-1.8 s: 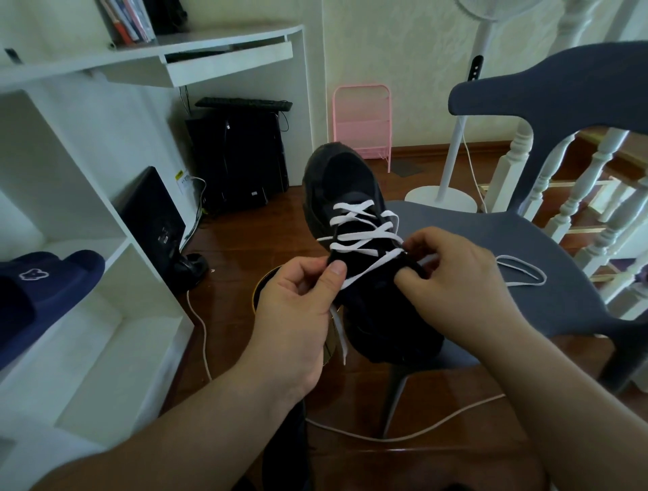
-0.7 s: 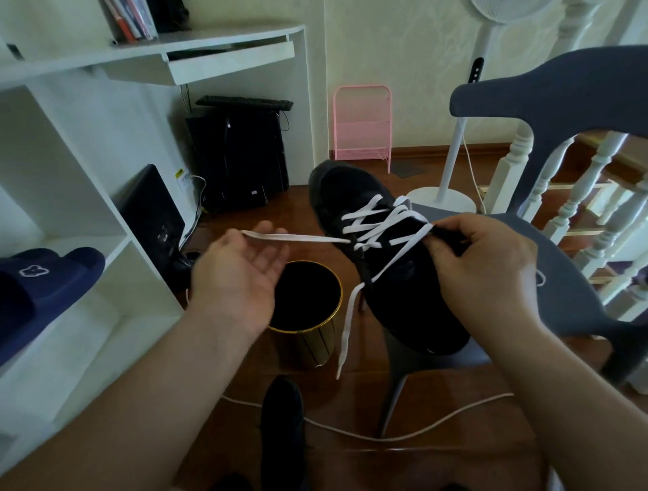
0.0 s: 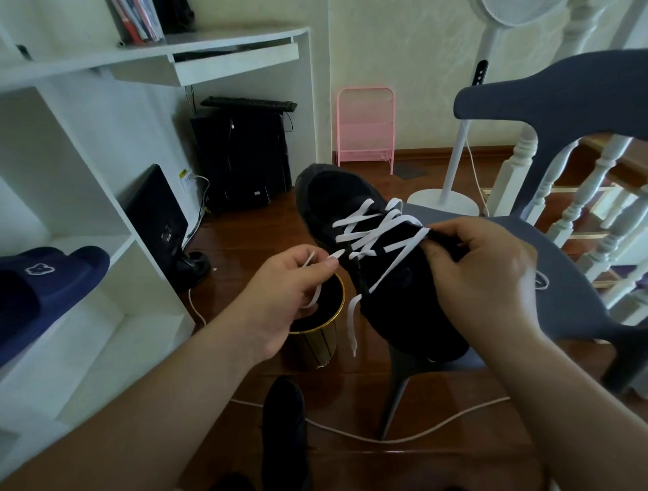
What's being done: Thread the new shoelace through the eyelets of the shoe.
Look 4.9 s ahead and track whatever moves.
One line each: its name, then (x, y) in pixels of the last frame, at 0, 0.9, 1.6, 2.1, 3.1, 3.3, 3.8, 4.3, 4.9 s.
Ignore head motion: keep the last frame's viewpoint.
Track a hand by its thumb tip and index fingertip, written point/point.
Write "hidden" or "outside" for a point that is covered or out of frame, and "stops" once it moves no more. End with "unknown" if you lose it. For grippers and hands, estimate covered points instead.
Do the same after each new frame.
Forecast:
black sneaker: (383, 261) (381, 269) (395, 258) (392, 291) (375, 308) (371, 308) (369, 306) (367, 304) (359, 313)
white shoelace: (371, 237) (369, 247) (375, 234) (359, 244) (368, 279) (365, 280) (364, 279) (365, 278) (349, 287)
left hand: (339, 268)/(335, 275) (327, 272)/(321, 287) (320, 279)/(304, 295) (309, 226)/(320, 242) (359, 260)/(368, 247) (356, 261)/(365, 256) (354, 258)/(360, 255) (356, 251)/(362, 248) (364, 262)/(342, 229)
right hand: (430, 240)/(422, 229) (426, 243)/(417, 231) (437, 230)/(439, 224) (419, 245)/(408, 240) (397, 254)/(377, 249) (392, 255)/(372, 251) (390, 256)/(370, 251) (389, 256)/(370, 248) (368, 281)/(356, 240)

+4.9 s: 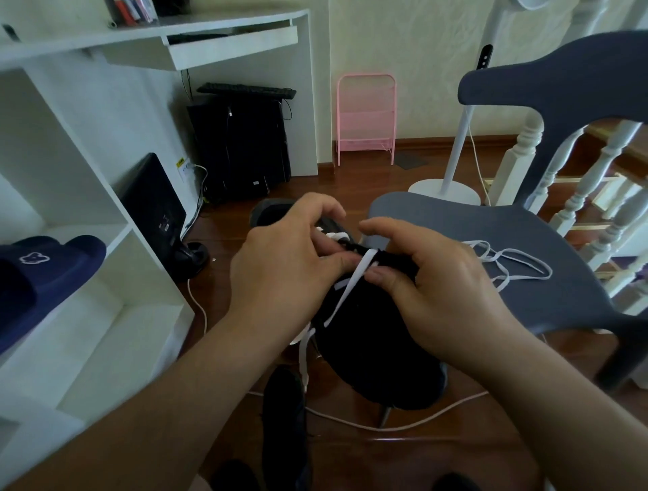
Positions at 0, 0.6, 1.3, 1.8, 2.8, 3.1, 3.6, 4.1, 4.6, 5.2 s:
black sneaker: (360, 302) (366, 330) (368, 233) (363, 237) (352, 249) (340, 242) (353, 249) (339, 255) (357, 261) (367, 263)
white shoelace: (350, 275) (350, 294) (369, 204) (372, 217) (366, 223) (354, 220) (367, 227) (355, 229) (370, 241) (382, 245)
left hand: (366, 250)/(343, 215) (371, 274)/(334, 262) (326, 246)/(315, 241) (319, 243)/(310, 241) (306, 242)/(300, 245) (294, 237)/(287, 241) (308, 241)/(299, 245) (305, 237)/(296, 230) (323, 250)/(319, 237) (330, 252)/(329, 241)
right hand: (370, 268)/(357, 226) (368, 275)/(356, 258) (421, 213)/(416, 200) (420, 228)/(404, 228) (400, 249)/(398, 258) (413, 294)/(406, 288) (392, 258)/(393, 263) (431, 270)/(411, 260) (390, 249)/(379, 249) (391, 264)/(375, 267)

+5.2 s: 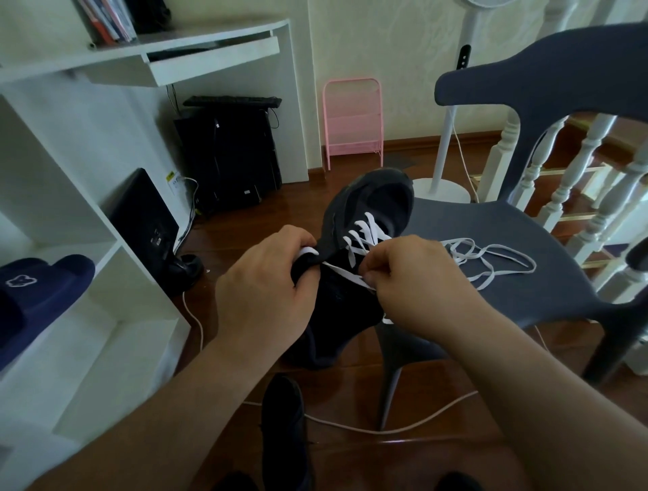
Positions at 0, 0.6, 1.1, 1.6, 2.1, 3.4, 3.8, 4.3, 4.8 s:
black sneaker: (346, 268) (339, 259) (345, 278) (342, 257) (346, 258) (351, 256) (346, 246) (358, 267) (360, 300)
white shoelace: (360, 249) (349, 232) (356, 258) (351, 227) (354, 214) (360, 212) (351, 216) (369, 215) (344, 258)
left hand: (309, 259)/(308, 249) (304, 248)/(300, 245) (310, 263)/(313, 257) (305, 246)/(299, 242) (324, 258)/(317, 243) (325, 260)/(321, 242) (305, 249)/(307, 229) (327, 247)/(330, 235) (337, 255)/(348, 254)
right hand: (371, 268)/(356, 271) (367, 251)/(365, 241) (372, 269)/(370, 252) (360, 247)/(369, 242) (352, 242)/(343, 230) (359, 232)/(355, 228) (356, 232)/(350, 231) (359, 244)/(345, 238) (351, 252)/(362, 234)

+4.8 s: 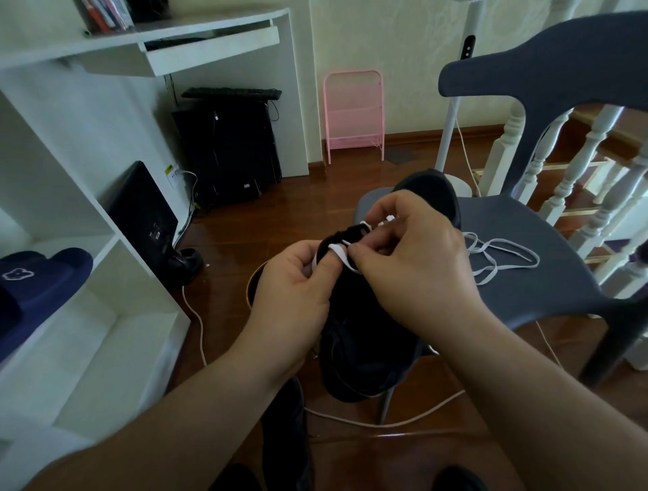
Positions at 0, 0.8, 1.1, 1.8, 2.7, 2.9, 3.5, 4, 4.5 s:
black sneaker: (362, 294) (374, 330) (346, 277) (372, 240) (362, 243) (371, 240) (362, 253) (349, 289) (354, 335)
white shoelace: (346, 251) (354, 280) (339, 227) (357, 208) (351, 219) (359, 216) (349, 222) (327, 245) (292, 370)
left hand: (339, 248)/(351, 247) (364, 279)/(354, 251) (315, 239)/(302, 209) (260, 225)/(264, 212) (296, 258)/(284, 218) (265, 268)/(269, 237) (318, 265)/(321, 253) (271, 220)/(279, 203) (346, 269)/(362, 263)
right hand: (354, 245)/(365, 227) (350, 267)/(359, 233) (370, 236)/(391, 247) (410, 212)/(414, 217) (404, 218)/(406, 213) (411, 217)/(412, 213) (400, 220)/(401, 221) (387, 265)/(375, 261) (358, 274)/(346, 278)

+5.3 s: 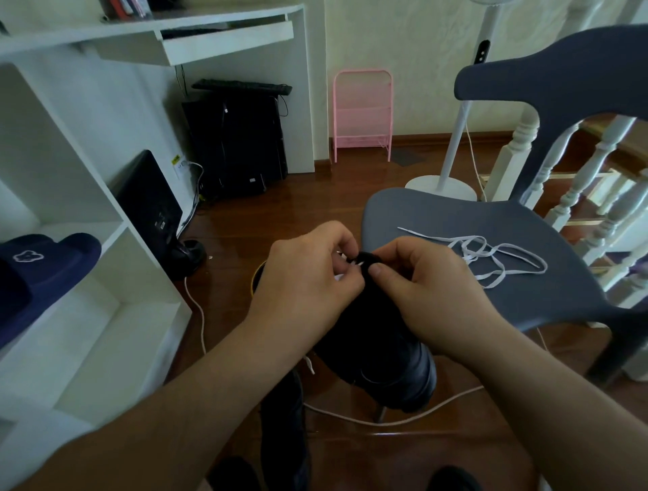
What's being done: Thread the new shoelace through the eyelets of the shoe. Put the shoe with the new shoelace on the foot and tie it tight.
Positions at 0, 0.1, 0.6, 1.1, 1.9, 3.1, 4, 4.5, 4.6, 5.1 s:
black sneaker: (367, 324) (368, 326) (372, 322) (360, 335) (346, 258) (334, 244) (322, 353) (352, 453) (351, 460) (348, 461)
white shoelace: (350, 263) (350, 258) (354, 267) (349, 268) (342, 219) (336, 228) (323, 320) (352, 427) (352, 434) (348, 447)
left hand: (357, 267)/(357, 256) (357, 261)/(355, 246) (366, 264)/(357, 234) (370, 280)/(342, 241) (314, 270)/(314, 277) (293, 260)/(299, 267) (275, 331)/(298, 344) (320, 441)/(321, 445) (323, 447)/(323, 453) (316, 424)/(300, 407)
right hand: (372, 264)/(368, 264) (373, 263)/(370, 262) (377, 261)/(370, 258) (367, 283)/(356, 270) (384, 256)/(377, 236) (433, 259)/(449, 282) (345, 343)/(354, 340) (371, 447)/(372, 441) (371, 460)/(374, 454) (373, 446)/(367, 442)

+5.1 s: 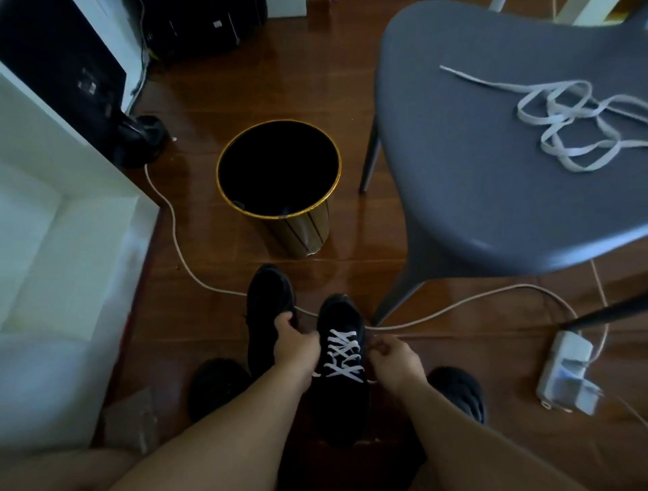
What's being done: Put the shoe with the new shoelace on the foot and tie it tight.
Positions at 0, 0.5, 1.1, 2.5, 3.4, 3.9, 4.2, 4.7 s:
left hand: (308, 331)/(290, 314) (322, 333)/(327, 339) (325, 334)/(319, 337) (339, 349)/(335, 355) (336, 360)/(340, 355) (335, 357)/(332, 355) (333, 343)/(329, 346) (338, 357)/(336, 353)
right hand: (370, 356)/(364, 351) (354, 348)/(352, 343) (357, 342)/(351, 346) (368, 354)/(368, 352) (362, 367)/(350, 358) (349, 367)/(345, 366) (371, 353)/(368, 357) (362, 367)/(357, 359)

